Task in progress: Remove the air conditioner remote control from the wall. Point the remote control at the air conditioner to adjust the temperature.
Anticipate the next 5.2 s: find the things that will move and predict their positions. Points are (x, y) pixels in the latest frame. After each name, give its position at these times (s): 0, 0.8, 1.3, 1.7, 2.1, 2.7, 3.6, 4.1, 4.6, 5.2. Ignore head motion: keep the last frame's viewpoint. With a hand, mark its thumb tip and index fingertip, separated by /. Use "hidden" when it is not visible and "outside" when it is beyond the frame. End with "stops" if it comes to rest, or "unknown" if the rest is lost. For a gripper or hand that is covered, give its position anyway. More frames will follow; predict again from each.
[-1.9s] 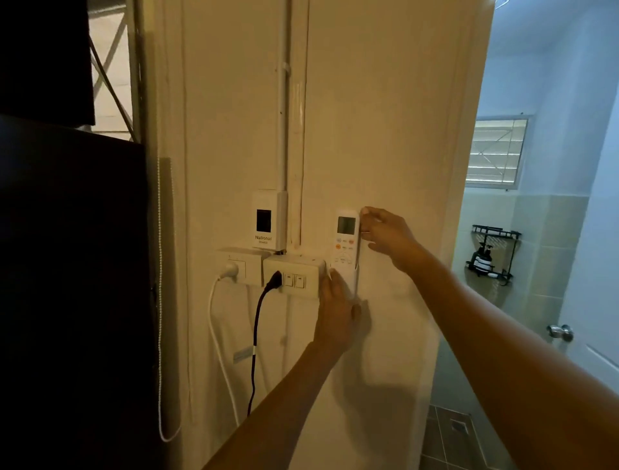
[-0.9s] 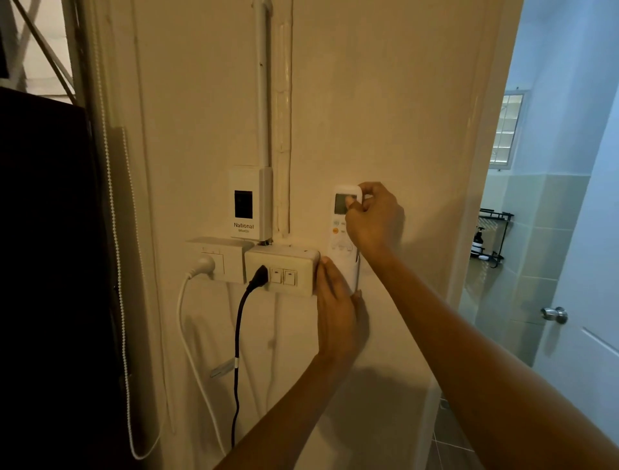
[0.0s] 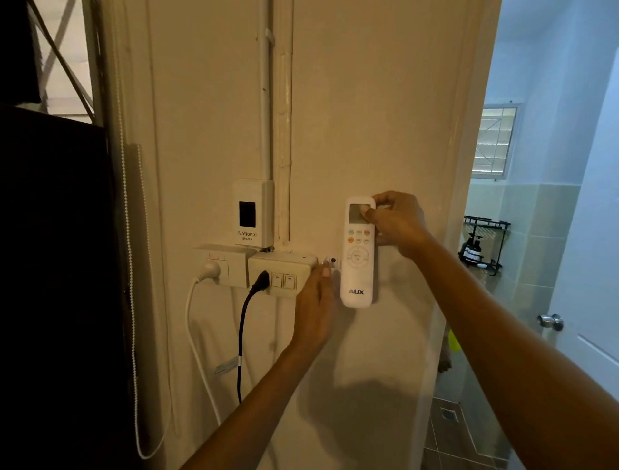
white AUX air conditioner remote: (359, 252) (339, 298) (246, 339) (108, 414) hidden hidden hidden hidden hidden hidden
left hand: (328, 270)/(331, 257) (330, 322)/(332, 288) (233, 378)/(228, 334) outside/(47, 406) unknown
right hand: (360, 205)/(367, 204) (344, 238)/(347, 237) (281, 322)/(274, 314) (129, 454)/(118, 413) unknown

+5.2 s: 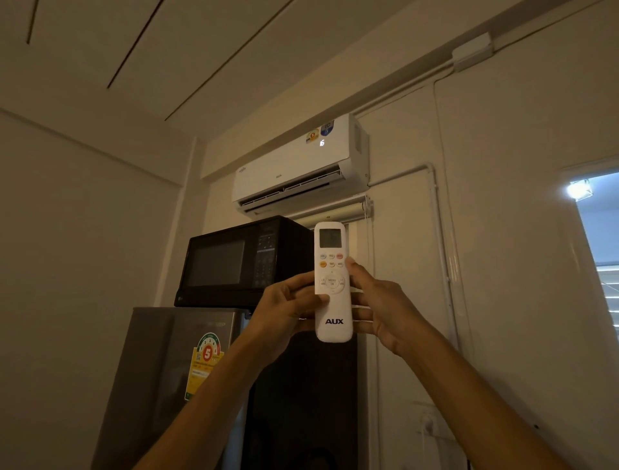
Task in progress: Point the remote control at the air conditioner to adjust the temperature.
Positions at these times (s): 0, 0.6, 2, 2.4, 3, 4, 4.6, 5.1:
white AUX air conditioner remote: (333, 281) (336, 286) (332, 294) (331, 296) (332, 298) (330, 304) stops
left hand: (323, 296)/(328, 271) (327, 304)/(330, 276) (323, 311)/(326, 284) (321, 313)/(324, 286) (322, 316)/(326, 287) (319, 320)/(325, 291) stops
right hand: (346, 260)/(339, 273) (340, 269)/(340, 281) (337, 276)/(337, 288) (335, 277)/(334, 289) (336, 280)/(334, 292) (338, 320)/(333, 298) stops

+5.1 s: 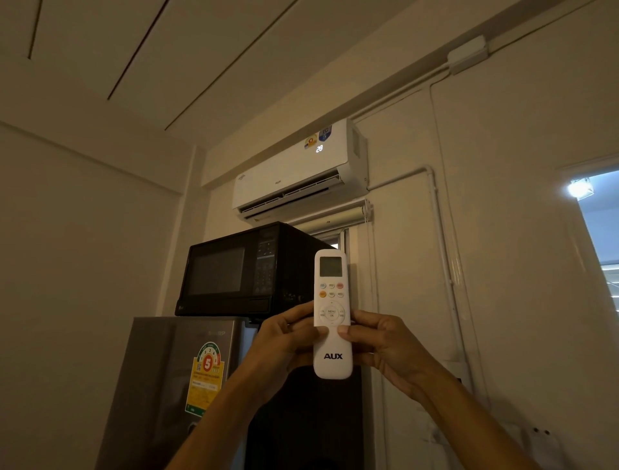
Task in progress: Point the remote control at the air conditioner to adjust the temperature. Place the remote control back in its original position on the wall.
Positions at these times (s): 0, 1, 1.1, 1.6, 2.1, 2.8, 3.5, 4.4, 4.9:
white AUX air conditioner remote: (332, 312) (331, 316) (332, 316) (337, 321) (369, 375) outside outside outside (562, 432)
left hand: (322, 329)/(326, 301) (322, 336)/(324, 307) (322, 336)/(325, 306) (327, 341)/(330, 311) (360, 399)/(362, 362) outside outside outside/(558, 469) outside/(540, 450)
right hand: (339, 330)/(335, 304) (339, 333)/(333, 309) (340, 333)/(334, 309) (345, 338)/(339, 313) (377, 397)/(370, 366) outside/(490, 469) (549, 439)/(533, 434) (560, 434)/(552, 429) (559, 395)/(553, 389)

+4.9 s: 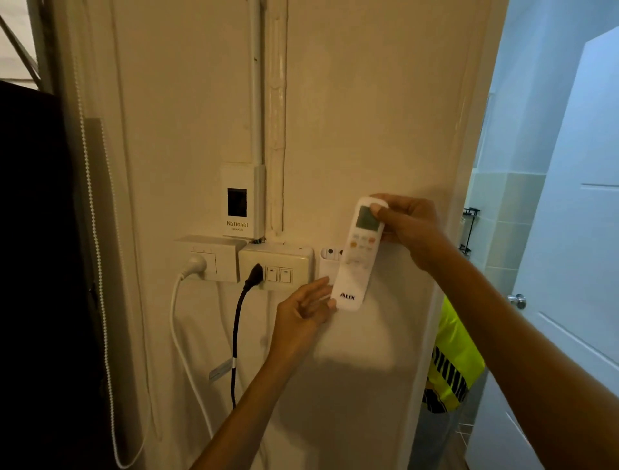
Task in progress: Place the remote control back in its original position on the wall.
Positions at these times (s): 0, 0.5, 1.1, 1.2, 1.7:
white AUX air conditioner remote: (360, 253) (354, 206) (340, 227) (339, 231) (338, 238)
left hand: (334, 302)/(327, 277) (356, 288)/(321, 260) (352, 289)/(321, 261) stops
right hand: (373, 206)/(367, 200) (368, 160)/(366, 153) (344, 183)/(345, 170) (342, 188)/(344, 176) (342, 196)/(342, 183)

